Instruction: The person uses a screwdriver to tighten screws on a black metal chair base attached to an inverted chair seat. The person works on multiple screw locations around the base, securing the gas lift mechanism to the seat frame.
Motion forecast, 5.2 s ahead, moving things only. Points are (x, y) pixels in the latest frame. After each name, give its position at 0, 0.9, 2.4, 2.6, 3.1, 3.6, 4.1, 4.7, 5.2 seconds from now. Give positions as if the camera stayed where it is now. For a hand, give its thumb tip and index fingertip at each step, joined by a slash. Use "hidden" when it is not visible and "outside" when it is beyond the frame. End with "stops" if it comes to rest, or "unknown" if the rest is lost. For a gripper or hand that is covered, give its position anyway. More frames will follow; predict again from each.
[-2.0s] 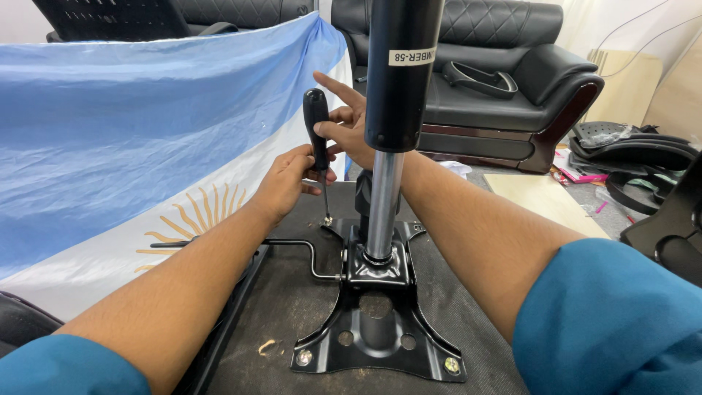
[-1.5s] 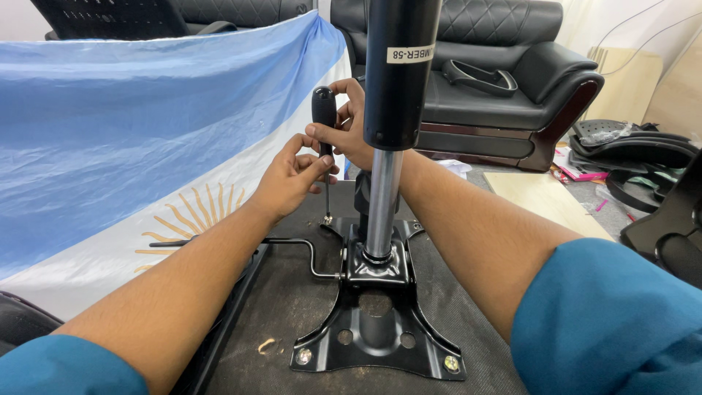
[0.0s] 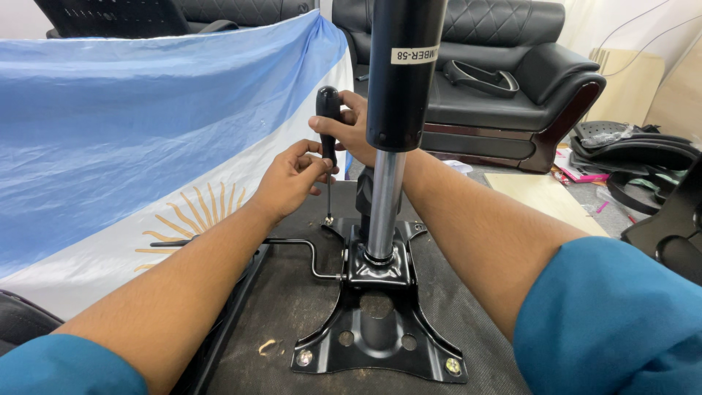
right hand: (314, 122)/(329, 109) (315, 130)/(326, 108) (311, 136)/(327, 125) (314, 128)/(326, 107) (312, 136)/(331, 119) (309, 135)/(326, 122) (318, 127)/(325, 109) stops

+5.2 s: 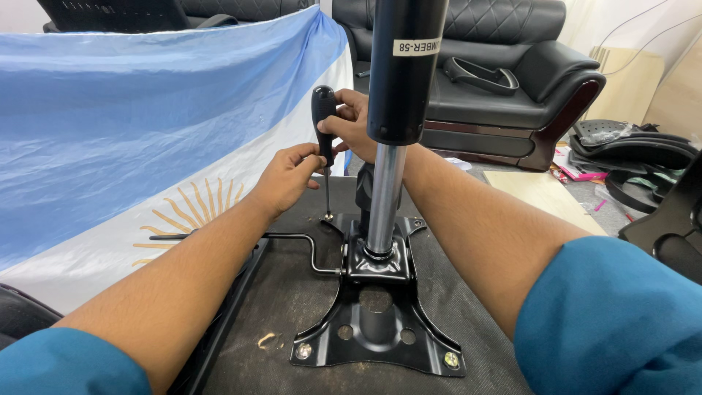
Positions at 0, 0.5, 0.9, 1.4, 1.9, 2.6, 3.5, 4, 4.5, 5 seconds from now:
right hand: (318, 121)/(324, 109) (317, 126)/(320, 112) (312, 124)/(332, 110) (312, 126)/(331, 109) (312, 123)/(330, 108) (316, 125)/(324, 124) (310, 129)/(326, 123) (326, 115)/(314, 83) (324, 116)/(314, 88) (319, 118)/(319, 91)

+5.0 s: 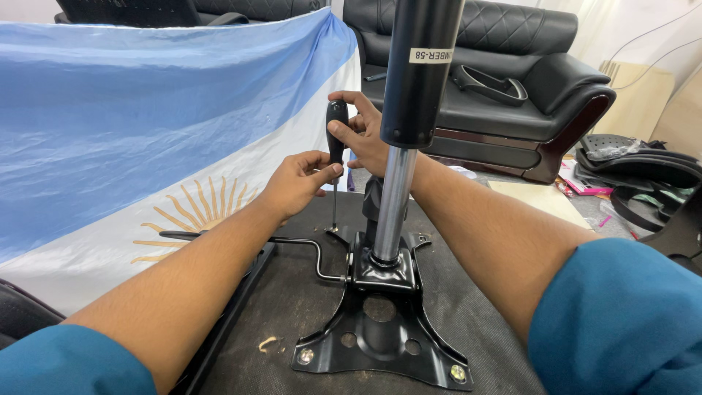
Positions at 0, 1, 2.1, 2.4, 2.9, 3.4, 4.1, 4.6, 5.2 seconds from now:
black-handled screwdriver: (336, 160) (336, 160) (338, 162) (337, 161) (349, 154) (373, 123) (453, 184) (443, 187) (439, 193)
left hand: (340, 169)/(340, 170) (341, 171)/(337, 170) (341, 170)/(335, 170) (340, 170)/(341, 164) (337, 163)/(336, 155) (376, 174)/(367, 167) (397, 215)/(381, 183) (398, 211)/(377, 180) (411, 251)/(399, 204)
right hand: (331, 126)/(332, 99) (332, 123)/(335, 95) (333, 119)/(326, 99) (327, 122)/(328, 102) (358, 112)/(364, 113) (421, 104)/(415, 114) (490, 165)/(482, 185) (469, 179)/(466, 187) (468, 193)/(460, 193)

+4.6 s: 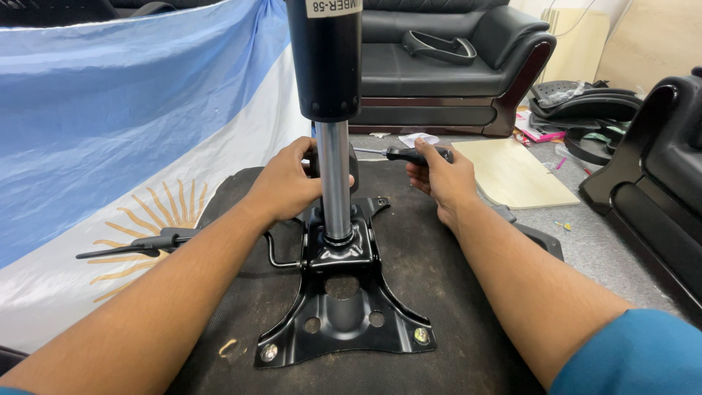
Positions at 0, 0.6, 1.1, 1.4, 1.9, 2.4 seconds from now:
black-handled screwdriver: (397, 154) (393, 160) (393, 180) (389, 183) (386, 180) (393, 175)
left hand: (349, 183)/(327, 155) (360, 221)/(346, 175) (353, 212)/(347, 211) (351, 211)/(345, 209) (349, 206)/(341, 207) (348, 207)/(340, 205)
right hand: (420, 142)/(420, 151) (421, 155)/(414, 157) (416, 181)/(411, 175) (413, 181)/(408, 176) (413, 176)/(408, 171) (423, 166)/(418, 165)

